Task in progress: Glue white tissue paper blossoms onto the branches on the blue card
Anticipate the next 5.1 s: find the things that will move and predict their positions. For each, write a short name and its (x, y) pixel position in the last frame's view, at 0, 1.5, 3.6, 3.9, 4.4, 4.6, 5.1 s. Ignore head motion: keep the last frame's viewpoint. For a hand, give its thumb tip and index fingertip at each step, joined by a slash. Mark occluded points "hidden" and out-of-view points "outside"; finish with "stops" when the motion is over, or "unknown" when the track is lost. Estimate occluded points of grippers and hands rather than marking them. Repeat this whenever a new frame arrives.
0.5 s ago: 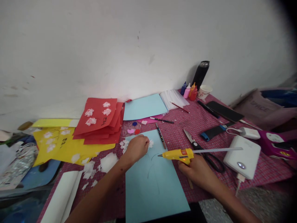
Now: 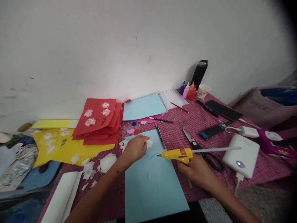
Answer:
yellow hot glue gun: (179, 155) (178, 154) (179, 148) (184, 128) (170, 128) (167, 131) (167, 132)
left hand: (145, 143)/(149, 142) (140, 149)/(146, 141) outside (125, 204)/(128, 190) (128, 202)/(129, 190) stops
right hand: (181, 163)/(179, 167) (181, 162)/(181, 168) (177, 159)/(181, 161) (181, 144)/(183, 139) (170, 138)/(173, 138) (168, 137)/(172, 141) unknown

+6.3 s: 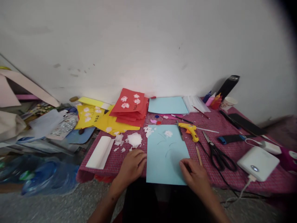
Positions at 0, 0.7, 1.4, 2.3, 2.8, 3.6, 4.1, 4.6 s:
yellow hot glue gun: (189, 129) (189, 129) (189, 129) (189, 129) (188, 127) (208, 136) (196, 142) (192, 144)
left hand: (143, 159)/(147, 155) (136, 145)/(137, 141) (132, 140)/(134, 142) (155, 137)/(158, 135) (155, 139)/(158, 139) (156, 142)/(159, 144) stops
right hand: (181, 165)/(181, 164) (180, 165)/(180, 163) (180, 165)/(180, 163) (180, 164)/(179, 164) (193, 136)/(194, 136) (203, 147)/(200, 143) (195, 151)/(193, 150) (192, 150)/(189, 148)

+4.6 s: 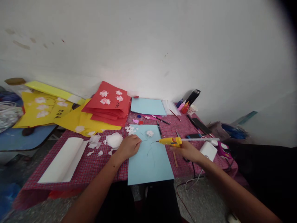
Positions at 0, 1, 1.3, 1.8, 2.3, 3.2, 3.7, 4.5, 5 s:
yellow hot glue gun: (172, 142) (169, 144) (168, 144) (169, 144) (169, 144) (168, 142) (185, 143) (183, 145) (183, 145)
white tissue petal: hidden hidden hidden hidden hidden hidden hidden (132, 128) (141, 129)
left hand: (140, 143)/(141, 145) (140, 143)/(141, 145) (140, 143)/(141, 145) (140, 143)/(141, 145) (140, 143)/(141, 145) (140, 144)/(141, 145) (129, 127)/(131, 127) (132, 125)/(133, 126) (141, 132)/(139, 131)
right hand: (172, 147)/(168, 146) (170, 149)/(168, 149) (170, 149)/(168, 150) (170, 150)/(167, 149) (171, 149)/(167, 148) (172, 146)/(171, 147) (180, 146)/(179, 152) (178, 150)/(178, 155) (178, 150)/(179, 157)

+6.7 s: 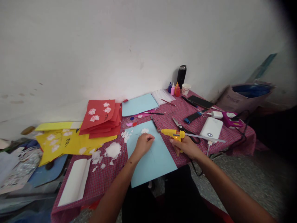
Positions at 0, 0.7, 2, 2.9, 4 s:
white tissue petal: hidden hidden (133, 133) (150, 140) (148, 141)
left hand: (152, 140)/(155, 140) (151, 141)/(154, 138) (132, 134)/(133, 135) (147, 141)/(148, 143) (146, 143)/(146, 146)
right hand: (171, 141)/(176, 148) (171, 140)/(176, 148) (171, 140)/(176, 148) (169, 141)/(169, 141) unknown

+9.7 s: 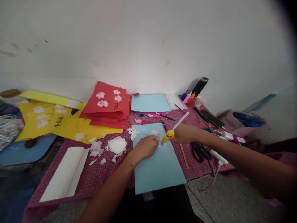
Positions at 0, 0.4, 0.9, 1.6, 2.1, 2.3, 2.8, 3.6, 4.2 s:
yellow hot glue gun: (168, 136) (169, 135) (170, 134) (171, 134) (187, 133) (197, 147) (193, 152) stops
white tissue petal: (160, 146) (159, 146) (159, 146) (159, 145) (159, 144) (160, 143) (164, 140) stops
left hand: (158, 145)/(156, 148) (158, 145)/(156, 148) (158, 145)/(156, 148) (158, 145)/(156, 148) (158, 145)/(155, 147) (157, 143)/(155, 145) (161, 138)/(158, 139) (161, 138)/(163, 138) (136, 128)/(136, 130)
right hand: (174, 138)/(175, 140) (174, 136)/(175, 138) (174, 136)/(176, 139) (176, 136)/(176, 138) (187, 141)/(187, 141) (189, 150)/(189, 153) (185, 155)/(185, 158) stops

